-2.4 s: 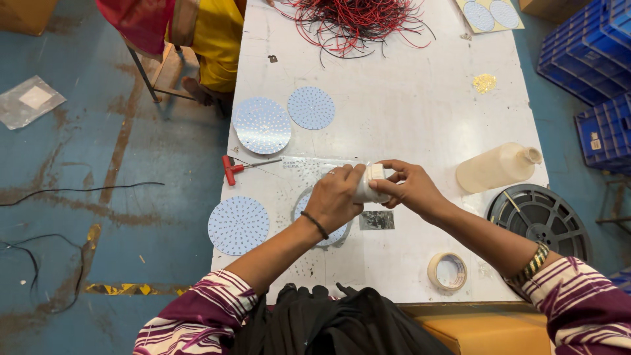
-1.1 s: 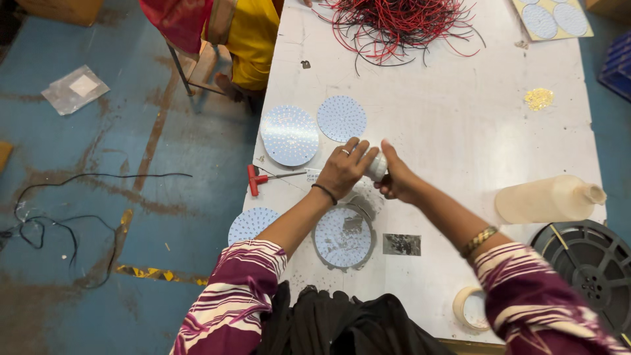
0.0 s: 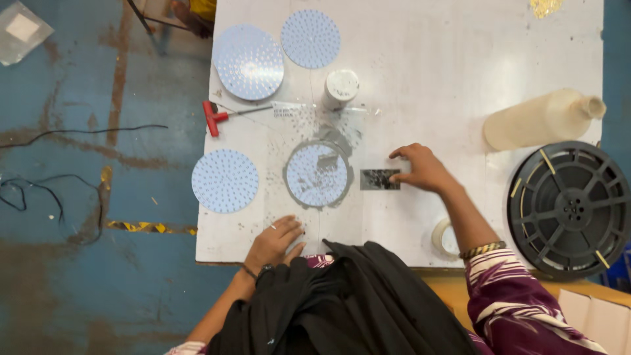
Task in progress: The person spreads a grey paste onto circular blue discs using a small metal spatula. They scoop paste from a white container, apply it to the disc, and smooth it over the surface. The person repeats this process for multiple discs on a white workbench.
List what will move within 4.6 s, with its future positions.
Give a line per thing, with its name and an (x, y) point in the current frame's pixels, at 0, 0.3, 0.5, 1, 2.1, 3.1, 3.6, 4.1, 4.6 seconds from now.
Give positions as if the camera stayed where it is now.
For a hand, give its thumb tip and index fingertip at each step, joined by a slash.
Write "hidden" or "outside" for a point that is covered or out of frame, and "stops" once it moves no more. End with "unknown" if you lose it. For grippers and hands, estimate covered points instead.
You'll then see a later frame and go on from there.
small flat metal spatula: (380, 179) (384, 182) (391, 183) (346, 175) (344, 158) (339, 188) (304, 188) (330, 182) (336, 127)
left hand: (303, 243)/(302, 228) (316, 249)/(316, 222) (326, 258)/(321, 220) stops
right hand: (392, 178)/(394, 155) (394, 188)/(400, 168) (404, 187)/(405, 174) (376, 165)/(371, 160) (379, 152)/(367, 147) (383, 180)/(367, 171) (351, 188)/(341, 174) (372, 168)/(353, 157) (366, 115)/(363, 113)

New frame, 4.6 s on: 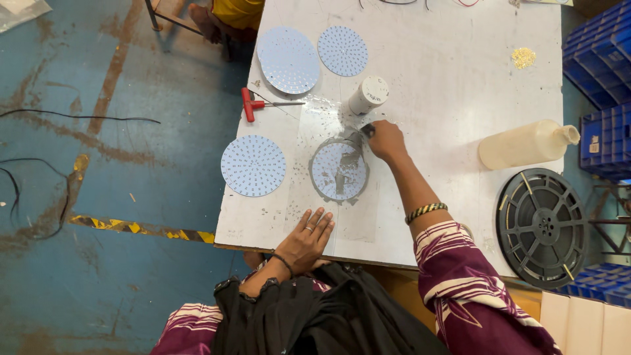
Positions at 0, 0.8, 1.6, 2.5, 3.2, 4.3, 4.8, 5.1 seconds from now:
small flat metal spatula: (364, 132) (346, 164) (347, 141) (347, 147) (324, 195) (360, 193) (348, 158) (363, 174)
left hand: (327, 263)/(330, 221) (327, 262)/(331, 221) (322, 247)/(331, 223) (323, 246)/(331, 224) (323, 246)/(331, 225) (324, 246)/(330, 234) stops
right hand: (372, 132)/(368, 130) (358, 166)/(346, 162) (351, 145)/(349, 143) (354, 150)/(346, 146) (335, 198)/(318, 192) (373, 199)/(356, 190) (359, 162)/(348, 156) (377, 174)/(355, 172)

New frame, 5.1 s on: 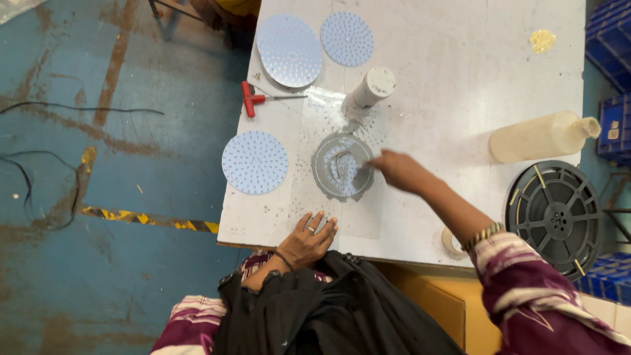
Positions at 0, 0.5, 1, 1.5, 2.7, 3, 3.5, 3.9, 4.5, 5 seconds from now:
small flat metal spatula: (369, 165) (335, 175) (353, 154) (355, 190) (327, 192) (370, 201) (349, 140) (366, 154) (327, 142) (366, 169)
right hand: (382, 164)/(360, 162) (344, 178)/(331, 173) (370, 158)/(351, 154) (367, 193)/(352, 184) (336, 191)/(320, 188) (375, 203)/(359, 199) (360, 139)/(344, 139) (380, 156)/(358, 155) (344, 137)/(323, 140) (381, 169)/(368, 166)

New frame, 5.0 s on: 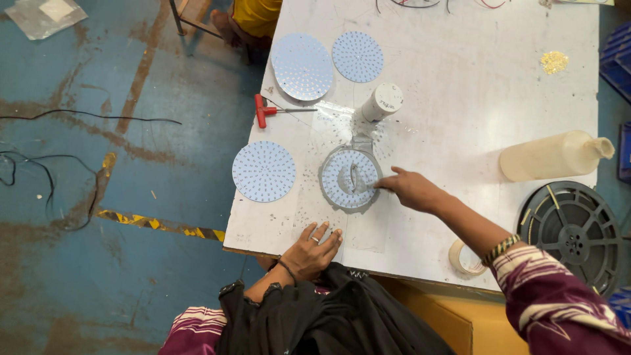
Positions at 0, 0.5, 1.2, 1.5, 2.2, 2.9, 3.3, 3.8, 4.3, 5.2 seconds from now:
small flat metal spatula: (376, 185) (369, 156) (378, 192) (379, 177) (375, 180) (322, 174) (337, 222) (338, 174) (371, 216) (404, 129)
right hand: (390, 186)/(378, 183) (378, 163)/(368, 157) (395, 186)/(374, 186) (398, 181)/(374, 171) (387, 180)/(375, 178) (345, 167)/(339, 165) (369, 210)/(346, 210) (355, 168)/(340, 168) (384, 214)/(365, 213) (393, 131)/(423, 91)

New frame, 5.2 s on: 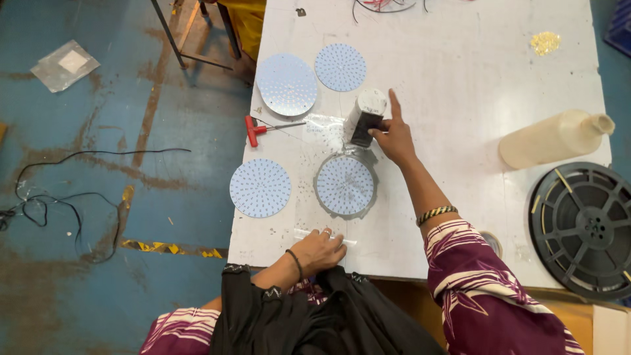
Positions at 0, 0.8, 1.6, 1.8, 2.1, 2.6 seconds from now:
small flat metal spatula: (366, 129) (380, 127) stops
clear plastic stencil sheet: (344, 185) (359, 160) (389, 140) (375, 146) (362, 167) (347, 186)
left hand: (331, 254)/(340, 242) (363, 189)/(362, 193) (373, 136)/(371, 140) (362, 151)/(356, 158) (352, 205)/(343, 208) (337, 247)/(335, 251)
right hand: (372, 132)/(395, 89) (326, 251)/(323, 233) (354, 196)/(361, 178) (366, 245)/(362, 228) (378, 254)/(377, 237) (420, 145)/(414, 133)

